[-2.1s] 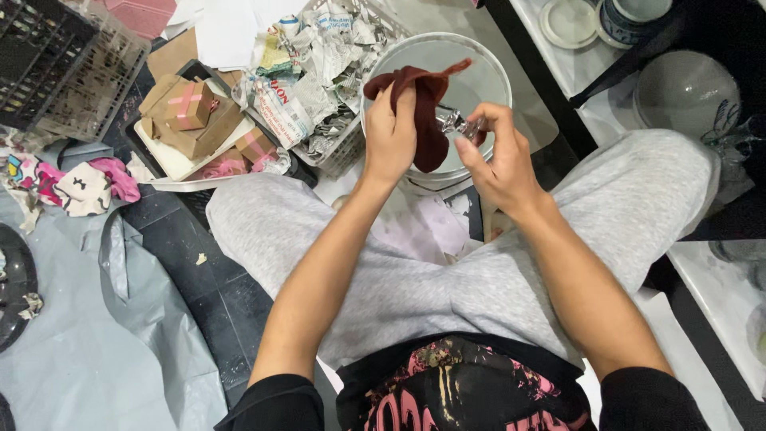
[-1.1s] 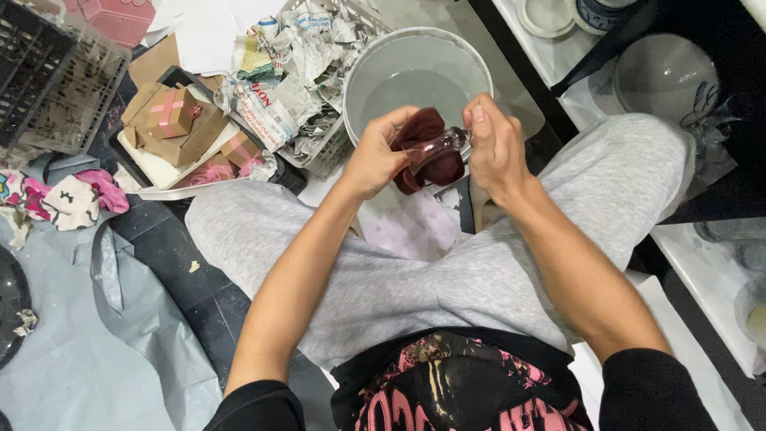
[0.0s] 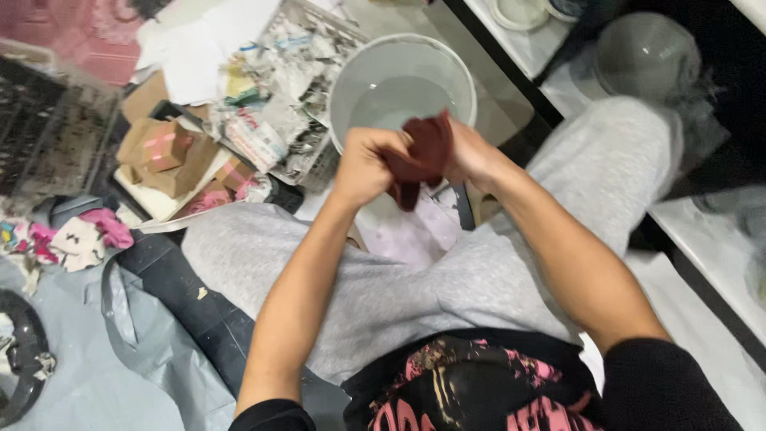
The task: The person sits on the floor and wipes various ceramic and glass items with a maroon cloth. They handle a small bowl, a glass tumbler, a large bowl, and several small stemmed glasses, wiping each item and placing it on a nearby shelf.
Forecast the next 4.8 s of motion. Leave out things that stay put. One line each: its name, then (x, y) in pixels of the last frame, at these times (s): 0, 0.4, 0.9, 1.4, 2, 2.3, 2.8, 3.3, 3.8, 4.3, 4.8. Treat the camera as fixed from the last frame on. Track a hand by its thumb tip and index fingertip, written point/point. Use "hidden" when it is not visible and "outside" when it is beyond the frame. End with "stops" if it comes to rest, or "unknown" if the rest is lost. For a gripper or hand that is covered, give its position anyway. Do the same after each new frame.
maroon cloth: (421, 156) (421, 163) (399, 97) (428, 123) (471, 167) (471, 166) (467, 164) (527, 231) (516, 231) (505, 223) (490, 153)
small clear stemmed glass: (423, 141) (426, 130) (428, 114) (504, 115) (655, 183) (661, 158) (678, 149) (684, 147) (698, 138) (707, 134) outside
left hand: (404, 162)/(407, 158) (408, 130)/(420, 116) (366, 106)/(396, 71) (446, 130)/(441, 94) (477, 168)/(480, 148) (470, 173)/(475, 157) (470, 172)/(472, 158) (525, 263)/(543, 221) (512, 268)/(525, 241) (497, 249)/(510, 217) (449, 150)/(478, 129)
right hand: (451, 107)/(423, 123) (470, 103)/(464, 105) (445, 117)/(455, 105) (458, 156)/(471, 121) (622, 172)/(653, 167) (631, 156)/(653, 158) (647, 152)/(681, 158) (589, 140)/(633, 133) (615, 135)/(672, 135) (621, 138)/(679, 134) (512, 190)/(515, 171)

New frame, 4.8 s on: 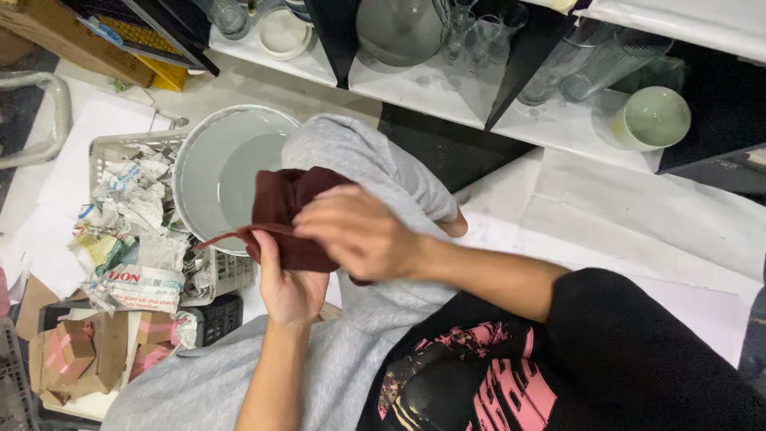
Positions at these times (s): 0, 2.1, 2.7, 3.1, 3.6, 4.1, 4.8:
maroon cloth: (293, 215) (266, 266) (226, 259) (173, 321) (197, 298) (226, 255) (253, 264)
white ceramic mug: hidden hidden (242, 140) (166, 264) (182, 252) (190, 212) (228, 255)
left hand: (260, 236)/(279, 196) (310, 255)/(309, 246) (260, 240)/(243, 217) (189, 263)/(168, 240) (222, 243)/(201, 237) (236, 225)/(237, 229) (239, 248)/(215, 239)

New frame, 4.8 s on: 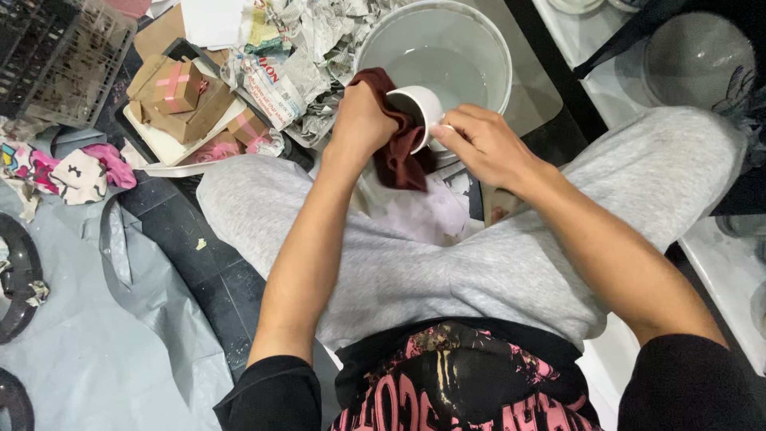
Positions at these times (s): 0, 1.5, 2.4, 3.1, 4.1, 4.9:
maroon cloth: (396, 141) (419, 156) (419, 158) (410, 111) (408, 105) (426, 111)
white ceramic mug: (415, 116) (436, 123) (448, 150) (409, 68) (400, 58) (453, 94)
left hand: (401, 119)/(391, 94) (417, 134)/(416, 126) (421, 133)/(431, 123) (407, 88)/(415, 71) (394, 85)/(391, 53) (441, 120)/(442, 93)
right hand: (438, 131)/(449, 138) (458, 98)/(463, 111) (457, 109)/(461, 128) (435, 120)/(443, 107) (442, 99)/(434, 102) (463, 97)/(457, 71)

